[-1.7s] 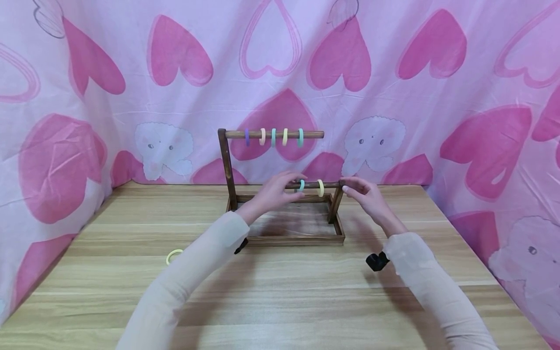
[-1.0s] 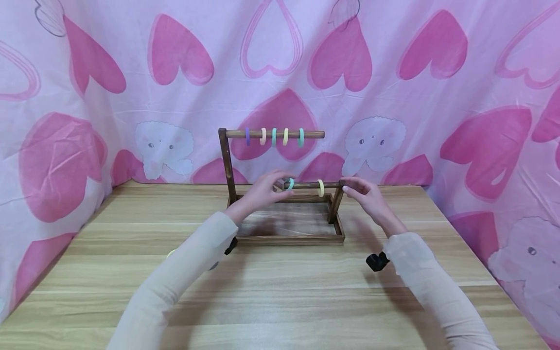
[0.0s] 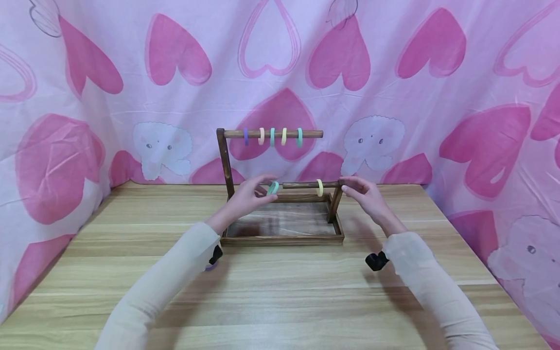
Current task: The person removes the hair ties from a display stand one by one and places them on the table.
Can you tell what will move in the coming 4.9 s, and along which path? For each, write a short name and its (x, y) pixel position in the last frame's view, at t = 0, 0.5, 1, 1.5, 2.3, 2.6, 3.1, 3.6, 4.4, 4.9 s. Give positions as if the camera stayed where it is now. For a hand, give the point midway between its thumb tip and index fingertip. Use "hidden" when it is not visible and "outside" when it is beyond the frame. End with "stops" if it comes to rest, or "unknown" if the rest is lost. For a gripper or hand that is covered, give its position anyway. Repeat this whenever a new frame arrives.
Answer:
mint green hair tie: (274, 189) (269, 198) (267, 206) (267, 218) (268, 239) (267, 248) (262, 260) (252, 265) (241, 264) (242, 265)
left hand: (278, 188) (274, 200) (272, 208) (272, 220) (274, 242) (274, 252) (269, 265) (258, 271) (246, 270) (246, 270)

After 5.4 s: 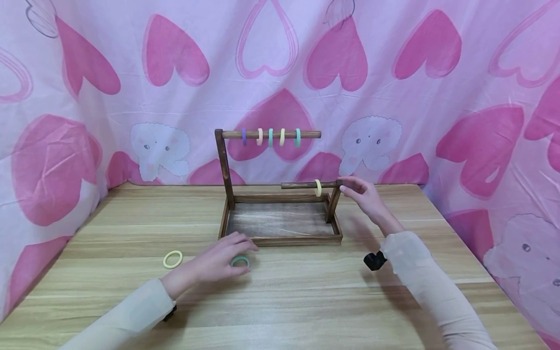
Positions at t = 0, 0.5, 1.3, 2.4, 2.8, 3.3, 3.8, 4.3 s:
left hand: (254, 261) (265, 248) (288, 214) (302, 188) (312, 185) (320, 185) (322, 186) (323, 188)

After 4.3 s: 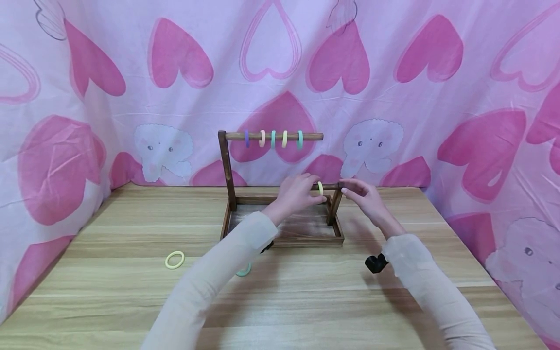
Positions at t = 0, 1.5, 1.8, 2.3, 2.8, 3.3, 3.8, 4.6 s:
pale yellow hair tie: (320, 189) (310, 187) (305, 186) (298, 185) (290, 184) (280, 185) (272, 196) (281, 219)
left hand: (325, 190) (314, 189) (309, 189) (301, 187) (294, 186) (283, 186) (275, 197) (285, 221)

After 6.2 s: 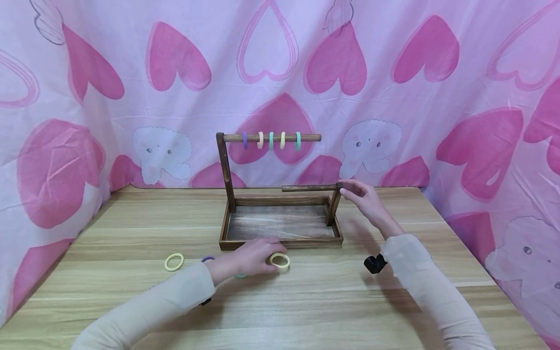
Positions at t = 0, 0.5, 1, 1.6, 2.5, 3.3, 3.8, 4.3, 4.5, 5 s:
left hand: (285, 264) (280, 268) (278, 269) (281, 250) (245, 226) (230, 232) stops
right hand: (342, 186) (342, 185) (342, 186) (342, 186) (342, 186) (342, 186) (344, 179) (344, 153) (342, 147) (331, 135)

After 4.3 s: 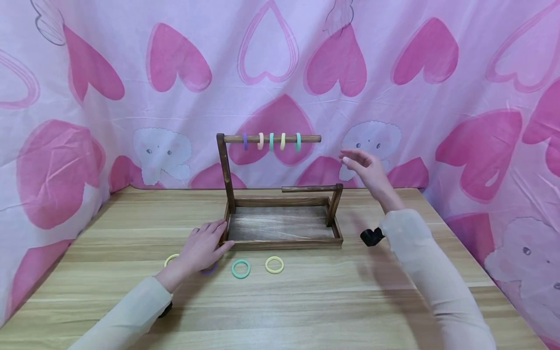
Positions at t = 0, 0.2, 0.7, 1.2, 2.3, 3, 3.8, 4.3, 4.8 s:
mint green hair tie: (298, 142) (298, 142) (298, 142) (298, 142) (298, 141) (303, 141) (315, 141) (318, 141) (323, 140)
right hand: (344, 154) (342, 148) (331, 136) (310, 134) (296, 140) (300, 140) (313, 139) (318, 140) (322, 141)

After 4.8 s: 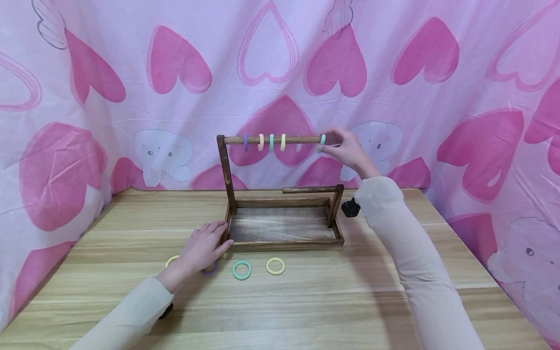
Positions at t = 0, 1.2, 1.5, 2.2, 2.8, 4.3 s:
mint green hair tie: (323, 141) (344, 160) (346, 168) (345, 190) (333, 215) (307, 259)
right hand: (322, 141) (343, 158) (346, 167) (345, 188) (331, 215) (306, 261)

